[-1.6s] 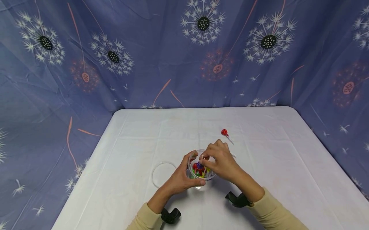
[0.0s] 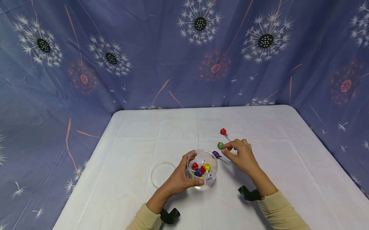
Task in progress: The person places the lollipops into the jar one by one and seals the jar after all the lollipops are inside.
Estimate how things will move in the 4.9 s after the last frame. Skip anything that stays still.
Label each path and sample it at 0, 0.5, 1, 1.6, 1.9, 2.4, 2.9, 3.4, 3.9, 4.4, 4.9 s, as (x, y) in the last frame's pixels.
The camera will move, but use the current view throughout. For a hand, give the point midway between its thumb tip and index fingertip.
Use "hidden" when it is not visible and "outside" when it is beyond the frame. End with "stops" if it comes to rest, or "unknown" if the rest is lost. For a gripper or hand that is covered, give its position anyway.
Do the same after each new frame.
purple lollipop: (216, 155) (216, 155) (217, 154) (217, 154) (219, 155) (220, 150) (218, 147) (213, 150) (205, 155) (201, 160) (199, 162)
right hand: (226, 151) (227, 157) (228, 159) (229, 157) (231, 155) (234, 150) (233, 147) (228, 148) (217, 153) (207, 154) (202, 156)

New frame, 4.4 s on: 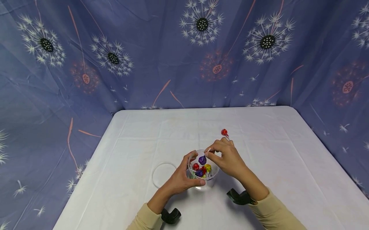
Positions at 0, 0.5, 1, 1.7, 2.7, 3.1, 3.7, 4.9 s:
right hand: (208, 155) (203, 157) (203, 156) (219, 144) (233, 146) (233, 150) (234, 153) (236, 150)

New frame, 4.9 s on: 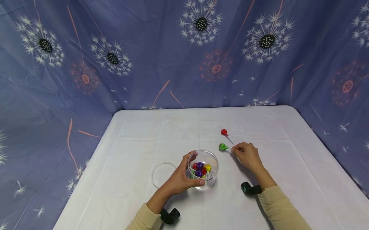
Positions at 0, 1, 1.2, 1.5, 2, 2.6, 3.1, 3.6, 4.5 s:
green lollipop: (223, 147) (215, 145) (213, 146) (209, 148) (202, 157) (203, 166) (204, 169) (206, 174) (206, 174)
right hand: (236, 150) (230, 145) (228, 146) (224, 147) (215, 154) (210, 162) (208, 165) (213, 156) (236, 133)

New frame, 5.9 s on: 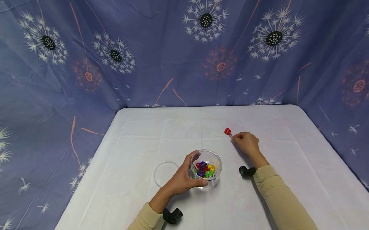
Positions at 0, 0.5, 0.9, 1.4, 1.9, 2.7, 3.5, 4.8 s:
red lollipop: (228, 131) (228, 132) (229, 134) (228, 133) (225, 134) (212, 149) (206, 165) (203, 170)
right hand: (238, 138) (239, 138) (242, 137) (242, 135) (240, 135) (229, 147) (213, 160) (208, 164)

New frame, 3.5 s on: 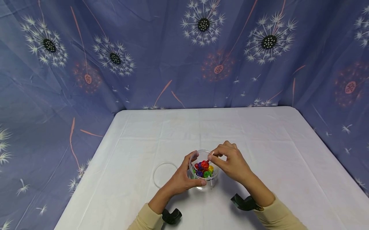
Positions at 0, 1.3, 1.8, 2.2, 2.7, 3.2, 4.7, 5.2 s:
right hand: (212, 159) (206, 164) (215, 158) (216, 163) (214, 167) (212, 166) unknown

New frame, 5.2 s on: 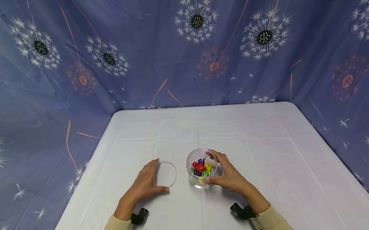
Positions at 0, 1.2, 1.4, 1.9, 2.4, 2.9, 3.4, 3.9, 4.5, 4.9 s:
clear round jar lid: (165, 175) (164, 175) (164, 175) (164, 172) (168, 165) (171, 164) (171, 162) (178, 156) (191, 156) (198, 159)
left hand: (166, 175) (164, 177) (164, 177) (164, 173) (169, 168) (171, 166) (173, 161) (182, 156) (195, 156) (200, 159)

